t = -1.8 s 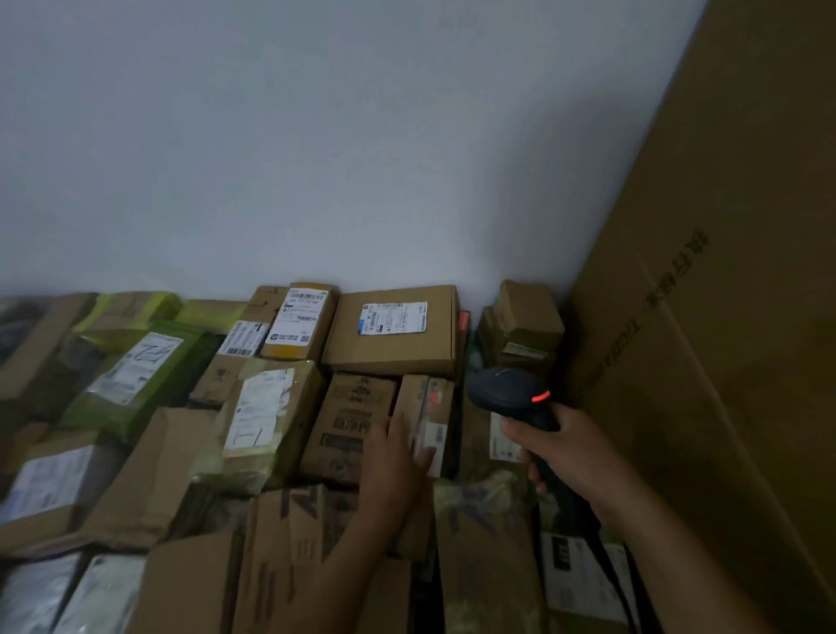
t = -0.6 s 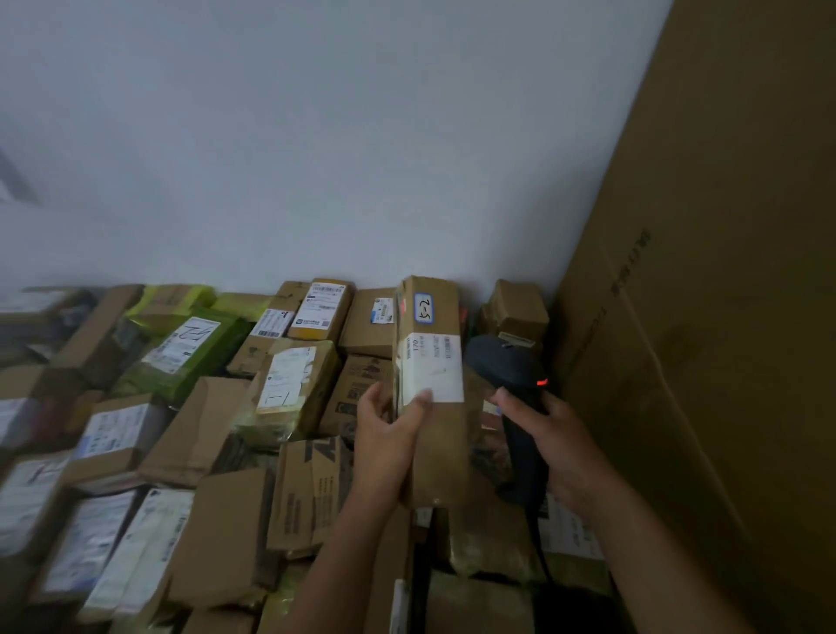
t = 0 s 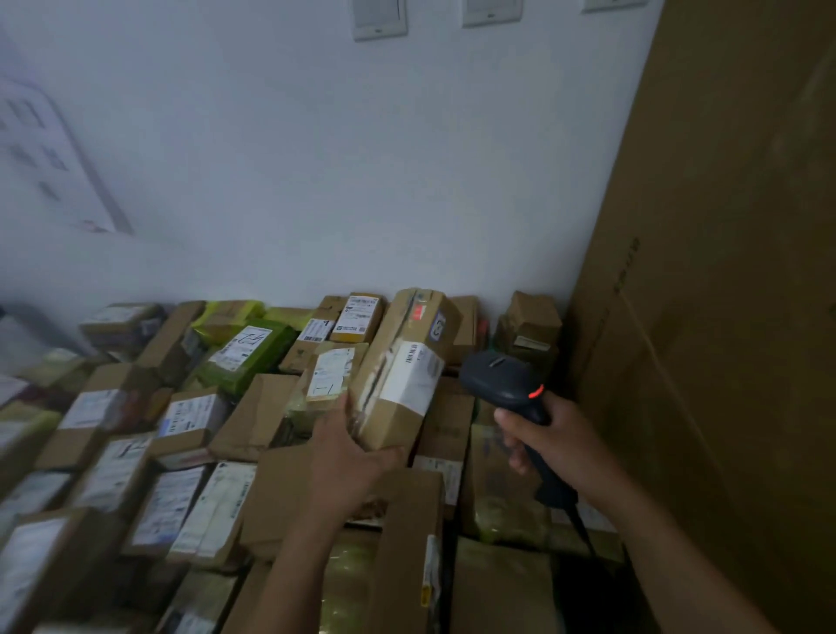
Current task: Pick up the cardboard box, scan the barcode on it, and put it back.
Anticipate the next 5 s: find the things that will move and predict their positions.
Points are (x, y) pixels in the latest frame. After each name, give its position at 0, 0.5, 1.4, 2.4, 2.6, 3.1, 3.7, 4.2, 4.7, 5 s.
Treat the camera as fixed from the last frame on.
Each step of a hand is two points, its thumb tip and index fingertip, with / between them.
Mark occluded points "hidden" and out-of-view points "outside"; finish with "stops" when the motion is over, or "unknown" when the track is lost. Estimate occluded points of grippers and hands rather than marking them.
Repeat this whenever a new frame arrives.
black barcode scanner: (520, 408) (489, 447) (499, 414) (513, 395) (522, 399) (528, 397) (527, 379) (526, 370) (485, 423) (457, 459)
long taped box with red stickers: (402, 373) (357, 402) (341, 404) (314, 378) stops
long box with Chinese lettering: (444, 438) (444, 438) (444, 438) (444, 438) (444, 438) (445, 444) (439, 384) (455, 366) (361, 393) (340, 407)
left hand: (412, 451)/(370, 379) (332, 489)/(289, 408) (354, 450)/(294, 415) (450, 421)/(439, 399) (450, 453)/(440, 428) (474, 436)/(428, 405) (471, 383)/(410, 344) (446, 358)/(425, 322) (343, 393)/(326, 365) (324, 409)/(308, 377)
right hand: (492, 413)/(500, 418) (463, 460)/(470, 453) (471, 416)/(487, 433) (492, 394)/(500, 408) (501, 394)/(506, 408) (507, 388)/(511, 403) (506, 365)/(505, 380) (508, 351)/(492, 355) (463, 432)/(470, 430) (442, 489)/(447, 469)

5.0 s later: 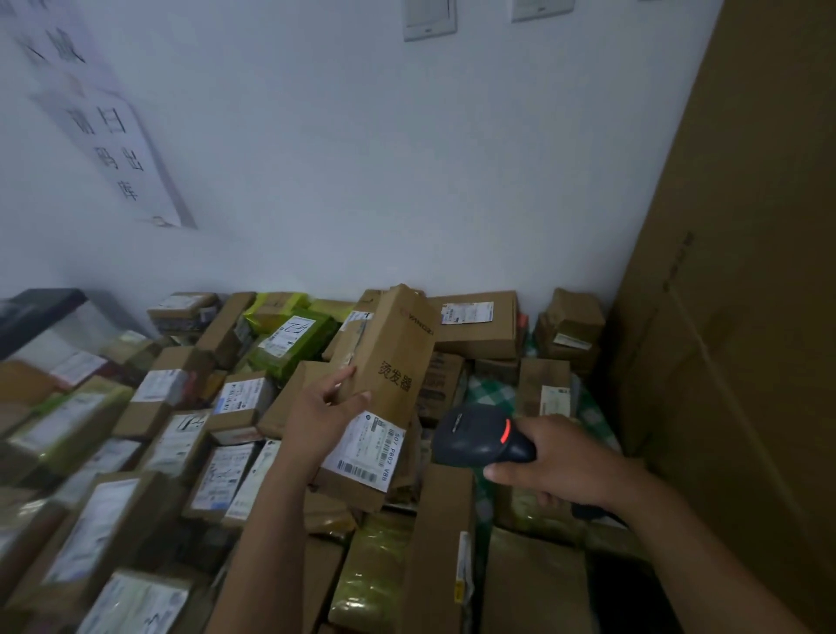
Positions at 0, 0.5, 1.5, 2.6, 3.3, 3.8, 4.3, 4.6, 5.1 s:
black barcode scanner: (496, 446) (498, 464) (554, 381) (579, 386) (575, 387) (557, 391) (522, 376) (518, 369) (529, 367)
long box with Chinese lettering: (380, 395) (385, 401) (495, 381) (482, 375) (485, 416) (485, 430) (478, 440) stops
left hand: (368, 392)/(354, 362) (370, 399)/(358, 366) (486, 375)/(501, 398) (502, 410)/(469, 357) (504, 435)/(478, 414) (475, 464)/(473, 440) (445, 398)/(430, 371) (459, 403)/(413, 377) (465, 409)/(418, 370)
right hand: (482, 473)/(486, 455) (486, 493)/(490, 473) (529, 371)/(532, 379) (555, 377)/(558, 382) (553, 379)/(554, 388) (535, 386)/(538, 394) (500, 372)/(507, 382) (497, 365)/(504, 377) (509, 362)/(516, 380)

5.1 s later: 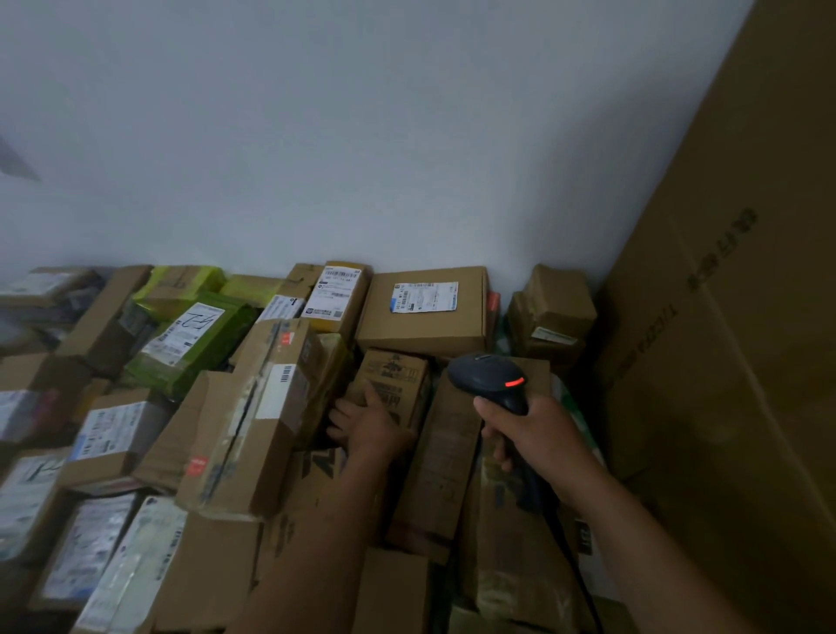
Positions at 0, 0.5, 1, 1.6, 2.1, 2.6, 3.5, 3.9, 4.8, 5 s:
black barcode scanner: (504, 405) (530, 412) (555, 425) (565, 429) (564, 422) (568, 423) (492, 459) (462, 524) (481, 546) (481, 547)
small box with dark printed text: (387, 395) (395, 365) (379, 375) (372, 383) (384, 375) (395, 381) (380, 441) stops
small worn box with Z logo: (300, 497) (300, 497) (300, 497) (300, 497) (300, 497) (300, 497) (300, 497) (310, 535) (267, 567) (264, 573)
left hand: (419, 430)/(360, 378) (400, 398)/(359, 347) (386, 412)/(323, 354) (378, 417)/(314, 366) (402, 411)/(315, 369) (419, 416)/(337, 378) (370, 449)/(333, 408) (357, 540)/(293, 497) (335, 544)/(265, 512) (335, 544)/(261, 511)
right hand: (476, 399)/(485, 424) (501, 411)/(504, 409) (523, 406)/(522, 447) (528, 398)/(520, 436) (530, 393)/(524, 425) (535, 397)/(538, 433) (455, 439)/(469, 474) (420, 510)/(439, 542) (436, 533)/(465, 572) (434, 535)/(463, 573)

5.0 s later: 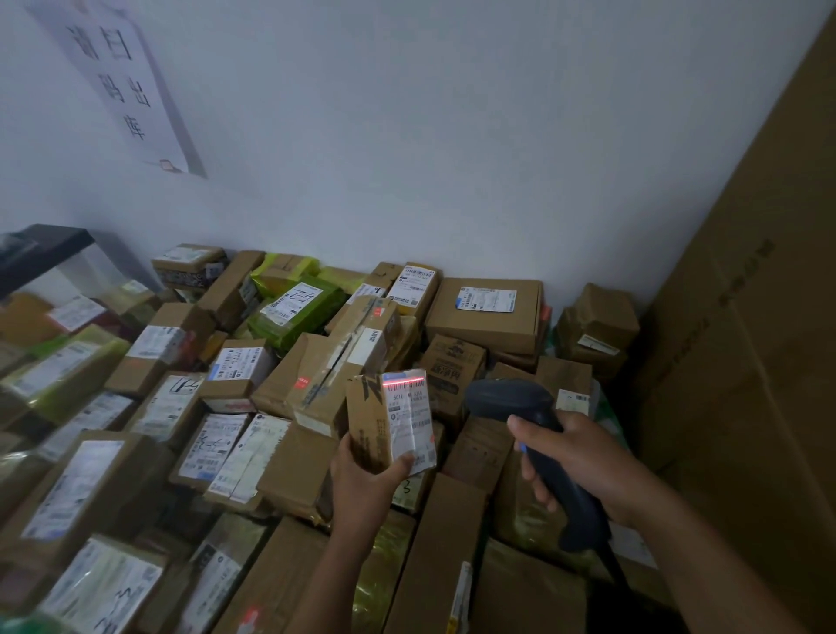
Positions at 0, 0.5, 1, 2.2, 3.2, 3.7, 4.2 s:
black barcode scanner: (533, 435) (542, 428) (549, 404) (508, 446) (512, 432) (526, 431) (525, 439)
small worn box with Z logo: (391, 421) (413, 410) (456, 348) (448, 353) stops
yellow-taped box marked 3-3: (411, 488) (411, 488) (411, 488) (403, 434) (428, 413) (365, 409) (368, 413)
left hand: (412, 453)/(354, 428) (424, 443)/(359, 412) (456, 375)/(405, 346) (416, 473)/(352, 432) (419, 455)/(385, 406) (387, 450)/(316, 417) (390, 451)/(313, 419)
right hand: (502, 419)/(517, 458) (513, 405)/(523, 441) (519, 391)/(525, 417) (480, 435)/(494, 468) (493, 411)/(477, 418) (502, 419)/(498, 440) (499, 421)/(503, 453)

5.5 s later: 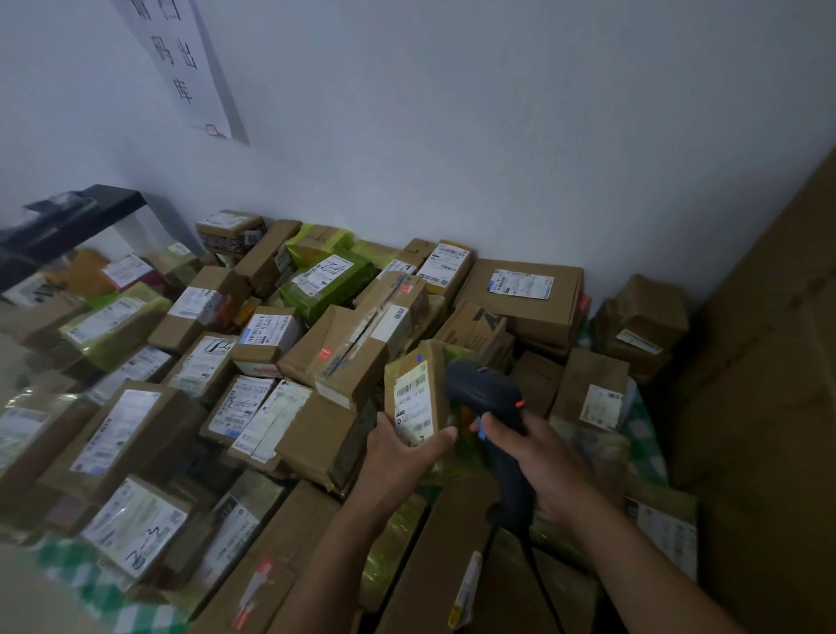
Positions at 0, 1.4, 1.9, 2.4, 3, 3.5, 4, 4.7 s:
black barcode scanner: (500, 425) (532, 399) (581, 389) (635, 395) (610, 421) (546, 520) outside outside
long taped box with red stickers: (368, 337) (381, 326) (416, 309) (536, 369) (526, 390) (519, 401) stops
yellow-taped box marked 3-3: (425, 399) (419, 441) stops
long box marked 2-2: (440, 560) (440, 560) (440, 560) (440, 560) (440, 560) (443, 580) (440, 584) (337, 537)
left hand: (454, 432)/(397, 408) (380, 375)/(343, 334) (424, 375)/(381, 335) (537, 420)/(505, 372) (506, 428)/(487, 394) (462, 567)/(429, 510) outside/(396, 556) (338, 610)/(318, 579)
right hand: (481, 417)/(470, 421) (509, 384)/(507, 410) (561, 366)/(555, 393) (618, 370)/(608, 401) (583, 399)/(581, 424) (509, 502)/(527, 546) (510, 629)/outside outside

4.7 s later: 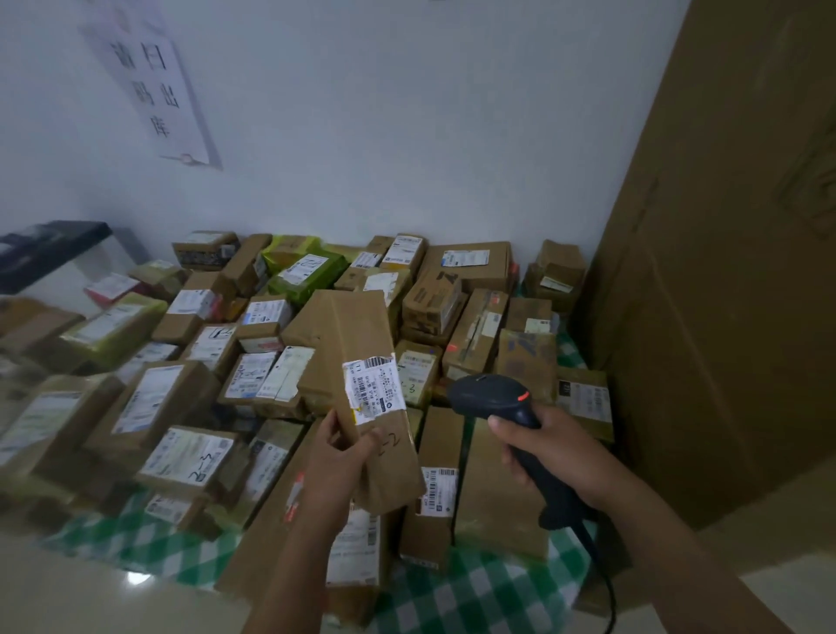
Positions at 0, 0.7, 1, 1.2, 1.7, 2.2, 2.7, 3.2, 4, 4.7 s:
black barcode scanner: (512, 425) (516, 440) (523, 432) (526, 430) (614, 391) (640, 391) (547, 436) (537, 480) (498, 443) (480, 444)
long box marked 2-2: (370, 399) (407, 446) (411, 443) (415, 443) (500, 374) (540, 338) (537, 347) stops
narrow box with white barcode label: (434, 486) (434, 486) (434, 486) (434, 486) (434, 486) (434, 486) (434, 486) (442, 466) (429, 416) (365, 419)
left hand: (381, 434)/(364, 415) (399, 451)/(383, 430) (404, 444)/(384, 425) (410, 440)/(386, 420) (499, 387)/(471, 362) (556, 354)/(521, 333) (454, 469)/(432, 455) (455, 504)/(404, 473) (439, 444)/(415, 420) (338, 462)/(314, 411)
right hand: (486, 420)/(500, 452) (498, 465)/(490, 434) (507, 458)/(505, 431) (508, 456)/(512, 435) (584, 388)/(599, 416) (610, 382)/(621, 409) (524, 437)/(532, 453) (515, 486)/(528, 498) (478, 436)/(464, 438) (461, 461)/(470, 460)

